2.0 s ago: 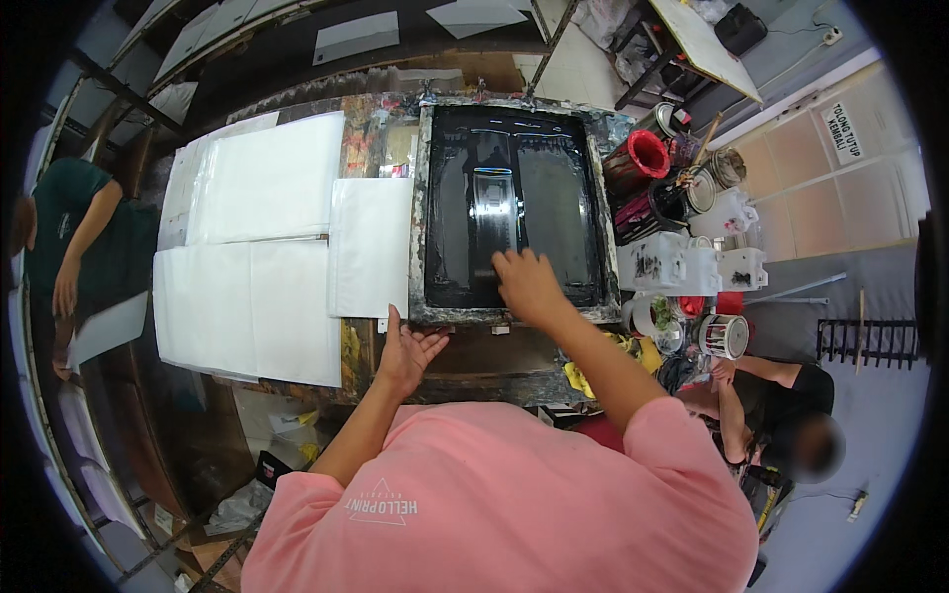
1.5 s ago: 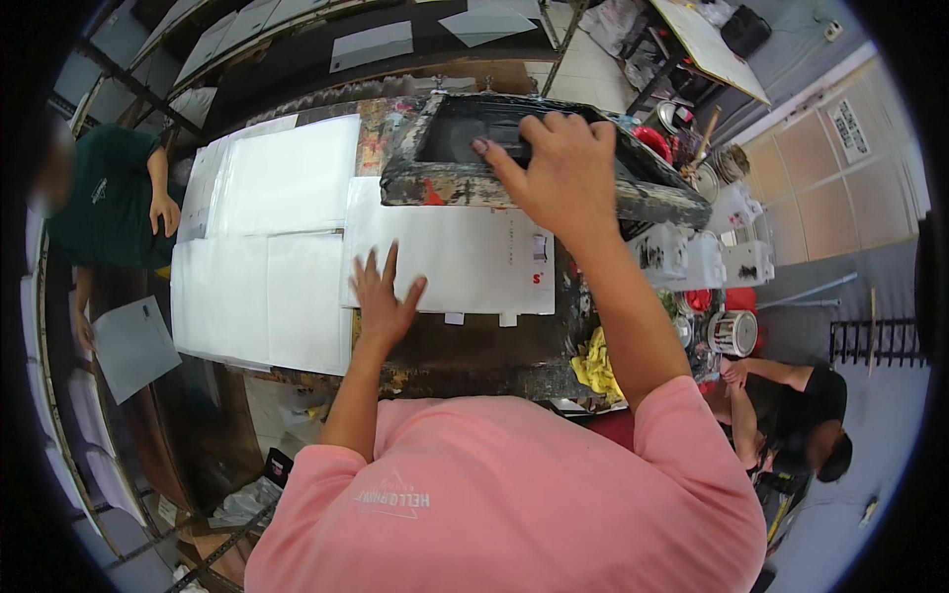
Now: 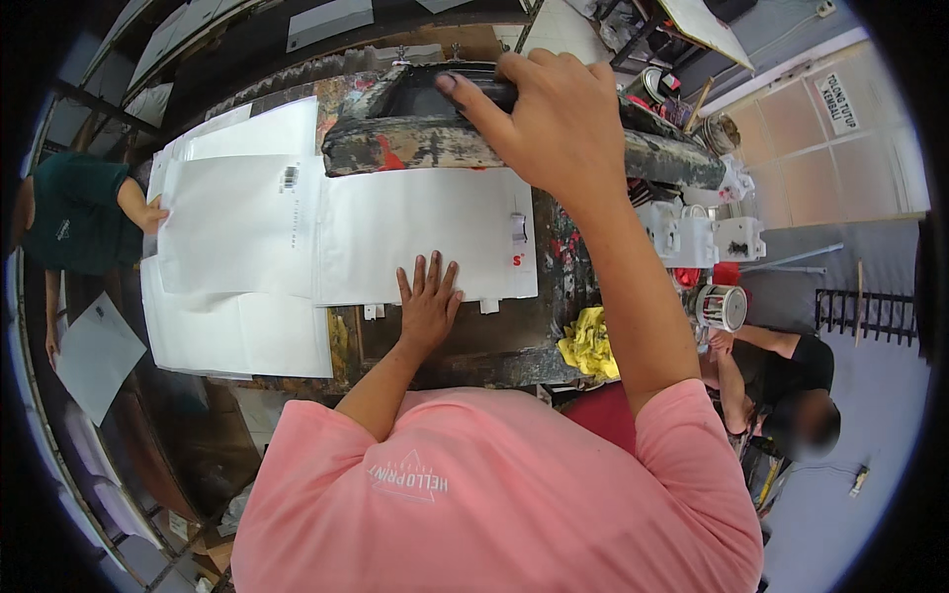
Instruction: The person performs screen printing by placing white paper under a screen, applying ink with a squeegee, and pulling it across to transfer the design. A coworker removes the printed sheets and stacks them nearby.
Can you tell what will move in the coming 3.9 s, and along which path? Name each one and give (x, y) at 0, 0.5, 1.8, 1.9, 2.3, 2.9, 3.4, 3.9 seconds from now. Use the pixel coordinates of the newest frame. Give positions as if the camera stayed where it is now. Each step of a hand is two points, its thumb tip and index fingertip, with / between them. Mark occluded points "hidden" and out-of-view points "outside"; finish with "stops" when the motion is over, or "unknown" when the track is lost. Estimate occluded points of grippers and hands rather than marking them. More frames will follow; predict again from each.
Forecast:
ink-stained screen printing frame: (512, 127) (500, 186) (523, 158) (517, 144) (500, 124) (514, 152) (501, 127) (510, 110)
small black squeegee: (489, 90) (491, 241) (486, 155) (482, 125) (497, 77) (489, 111) (491, 90) (487, 69)
white paper sheet: (427, 234) (427, 234) (427, 234) (427, 234) (427, 234) (404, 275) (353, 276) (85, 380)
left hand: (459, 294)/(452, 263) (343, 291)/(404, 287) (332, 262)/(374, 217) (387, 276)/(362, 236) (407, 308)/(354, 278) (346, 284)/(325, 279) (282, 251)/(284, 265) (461, 293)/(452, 259)
right hand: (448, 96)/(509, 81) (483, 265)/(479, 237) (452, 158)/(500, 142) (448, 130)/(503, 115) (457, 80)/(513, 73) (453, 111)/(504, 100) (455, 95)/(509, 87) (451, 69)/(505, 60)

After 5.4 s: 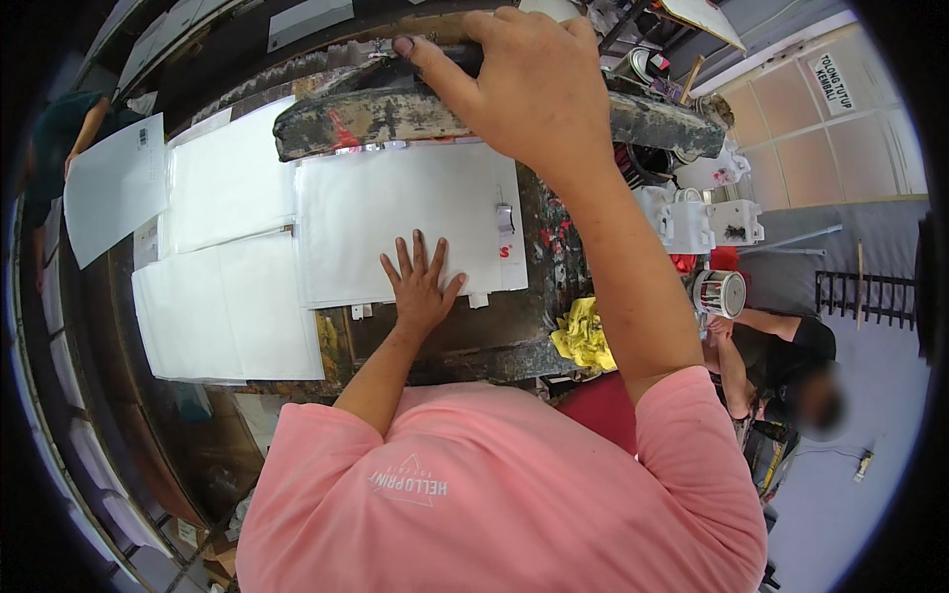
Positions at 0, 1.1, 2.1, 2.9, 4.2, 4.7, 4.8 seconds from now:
ink-stained screen printing frame: (497, 107) (476, 170) (490, 145) (476, 178) (493, 95) (496, 116) (496, 116)
small black squeegee: (457, 58) (457, 193) (454, 128) (464, 171) (482, 47) (453, 88) (454, 87)
white paper sheet: (412, 225) (398, 276) (398, 276) (398, 276) (398, 276) (330, 234) (94, 198)
left hand: (462, 277)/(441, 239) (400, 297)/(387, 263) (423, 321)/(383, 245) (371, 287)/(415, 303) (382, 303)/(332, 279) (262, 269)/(225, 265) (306, 263)/(276, 247)
right hand: (414, 62)/(475, 47) (426, 199)/(473, 167) (416, 150)/(474, 104) (465, 185)/(453, 166) (430, 48)/(489, 39) (416, 92)/(474, 77) (421, 91)/(478, 75)

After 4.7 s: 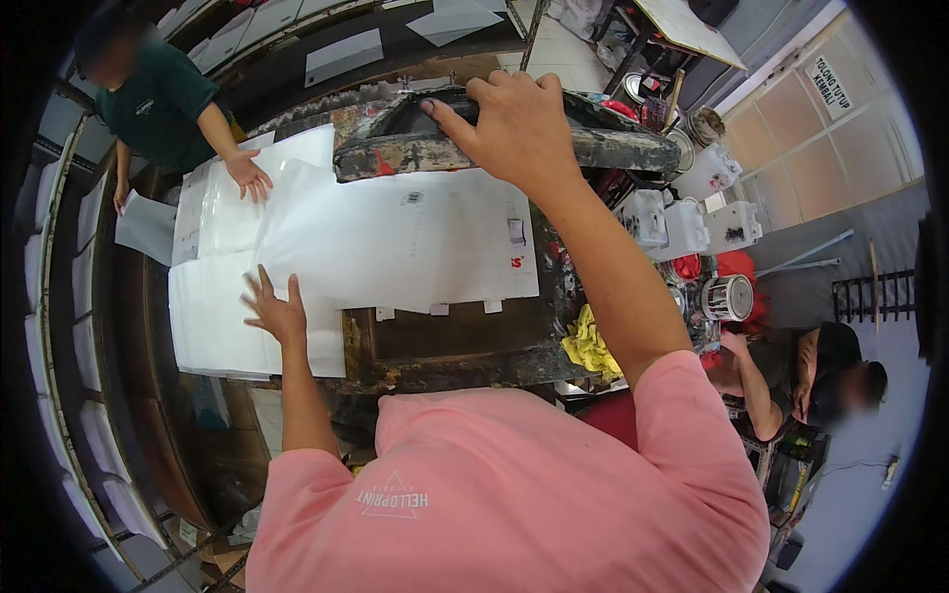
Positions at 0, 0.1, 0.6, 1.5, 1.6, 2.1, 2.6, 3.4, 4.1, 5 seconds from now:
ink-stained screen printing frame: (501, 136) (501, 137) (501, 135) (494, 199) (494, 199) (494, 199) (500, 148) (497, 129) (500, 135) (492, 191)
small black squeegee: (463, 111) (464, 110) (472, 90) (495, 285) (490, 273) (488, 207) (469, 148) (470, 95) (471, 96) (492, 253)
white paper sheet: (363, 240) (156, 181) (156, 181) (156, 181) (156, 181) (156, 181) (156, 181) (156, 181) (156, 181) hidden
white paper sheet: (489, 245) (489, 245) (489, 245) (489, 245) (489, 245) (489, 245) (489, 245) (389, 225) (109, 157) (109, 157)
left hand: (299, 273)/(265, 266) (339, 270)/(314, 253) unknown
right hand: (434, 113)/(479, 103) (438, 113)/(483, 101) (438, 92)/(484, 78) (495, 298)/(484, 277) (491, 283)/(481, 263) (489, 224)/(482, 207) (442, 155)/(482, 135) (436, 98)/(482, 87) (438, 99)/(487, 84) (498, 268)/(491, 249)

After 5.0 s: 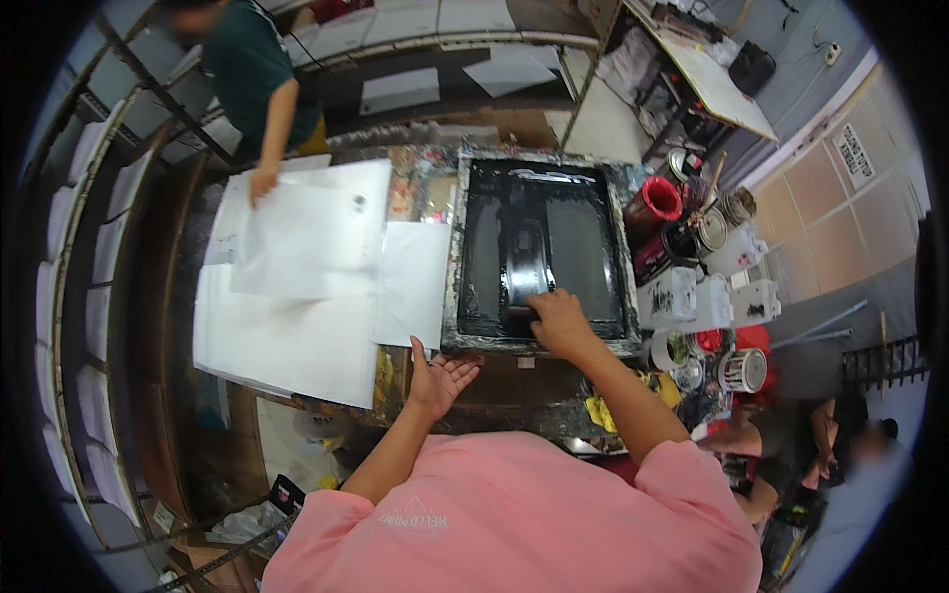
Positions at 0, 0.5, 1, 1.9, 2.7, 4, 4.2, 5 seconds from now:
ink-stained screen printing frame: (540, 252) (540, 252) (540, 252) (556, 189) (562, 203) (541, 256) stops
small black squeegee: (531, 310) (521, 283) (534, 317) (545, 163) (539, 187) (537, 226) (536, 179) (528, 331)
white paper sheet: (411, 285) (411, 285) (411, 285) (411, 285) (441, 279) (293, 112) stops
left hand: (407, 334)/(461, 345) (423, 342)/(458, 366) (424, 337)/(460, 347) (445, 358)/(402, 328) (371, 300)/(346, 280) (421, 338)/(455, 351) (428, 350)/(458, 359) (421, 335)/(454, 345)
right hand: (535, 325)/(530, 307) (522, 291)/(516, 275) (531, 323)/(533, 302) (518, 162)/(556, 157) (512, 189)/(553, 185) (536, 239)/(527, 220) (534, 193)/(524, 177) (529, 340)/(525, 320)

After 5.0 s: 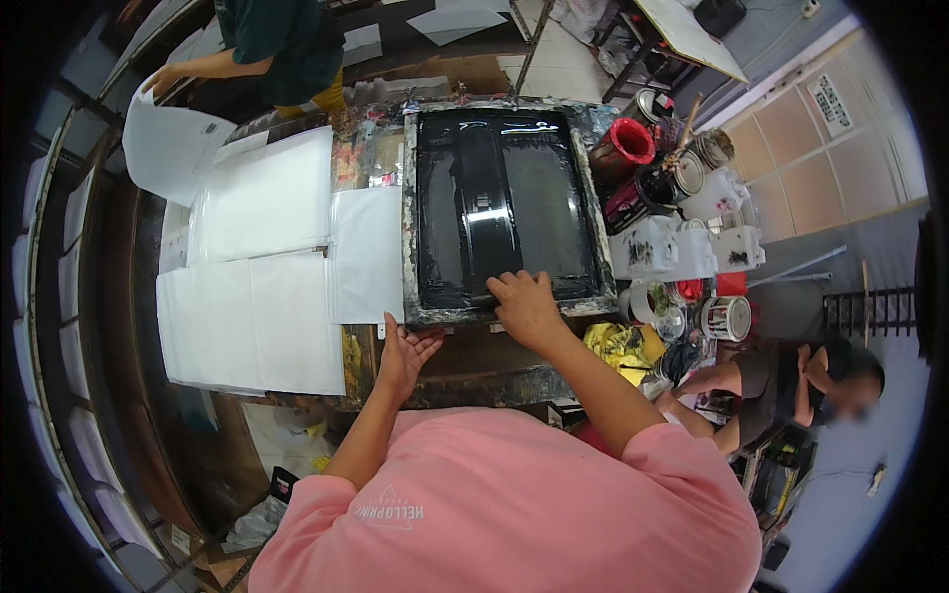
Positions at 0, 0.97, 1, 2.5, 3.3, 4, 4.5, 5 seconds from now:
ink-stained screen printing frame: (504, 211) (504, 211) (504, 211) (516, 149) (530, 164) (494, 210) (494, 210) (510, 175)
small black squeegee: (498, 295) (500, 260) (502, 272) (489, 114) (486, 147) (491, 250) (502, 256) (502, 161)
white paper sheet: (368, 255) (368, 255) (368, 255) (340, 256) (248, 122) stops
white paper sheet: hidden hidden hidden (489, 277) (489, 277) (489, 277) (489, 277) (421, 273)
left hand: (385, 313)/(422, 317) (388, 320)/(422, 325) (384, 319)/(419, 323) (383, 299)/(372, 273) (427, 294)/(421, 252) (395, 317)/(430, 330) (439, 339)/(428, 335) (354, 291)/(341, 279)
right hand: (501, 304)/(493, 283) (498, 271)/(493, 251) (496, 283)/(496, 260) (462, 117)/(510, 97) (461, 161)/(507, 128) (495, 260)/(483, 240) (500, 270)/(499, 246) (468, 164)/(514, 144)

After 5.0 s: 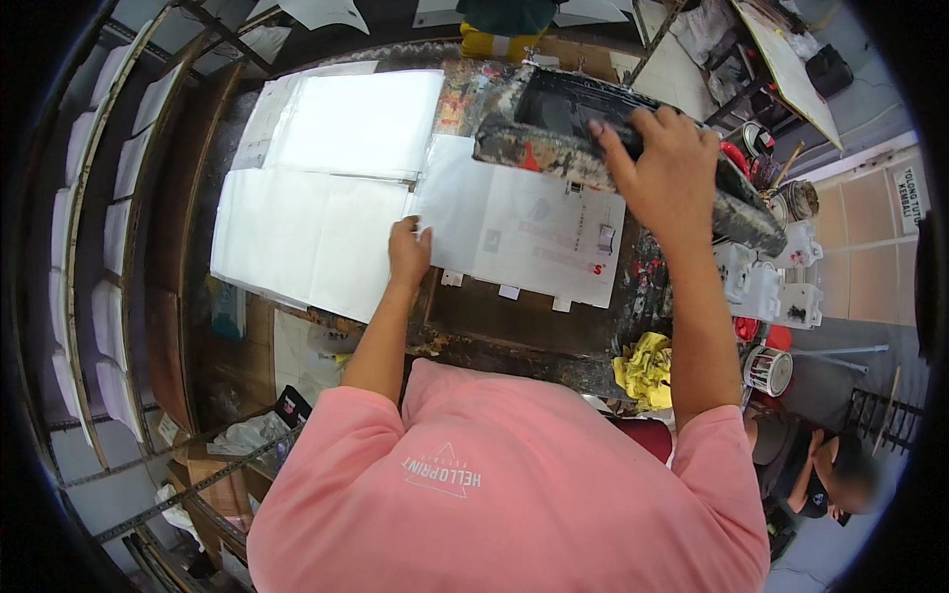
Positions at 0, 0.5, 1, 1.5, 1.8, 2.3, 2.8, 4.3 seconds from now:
ink-stained screen printing frame: (623, 156) (625, 142) (636, 151) (638, 138) (635, 146) (634, 148) (603, 194) (595, 196)
small black squeegee: (623, 138) (637, 103) (621, 125) (627, 95) (627, 101) (626, 117) (586, 241) (577, 272)
white paper sheet: (512, 225) (519, 219) (524, 225) (392, 55) stops
left hand: (430, 231)/(419, 217) (422, 245)/(413, 243) (420, 189)/(411, 194) (537, 288)/(545, 266) (541, 290)/(550, 265) (549, 290)/(555, 261) (439, 250)/(490, 266) (446, 258)/(484, 281)
right hand: (592, 130)/(635, 127) (602, 98)/(641, 97) (591, 121)/(634, 122) (599, 93)/(643, 90) (597, 94)/(642, 94) (598, 112)/(640, 109) (580, 248)/(586, 224) (573, 292)/(571, 260)

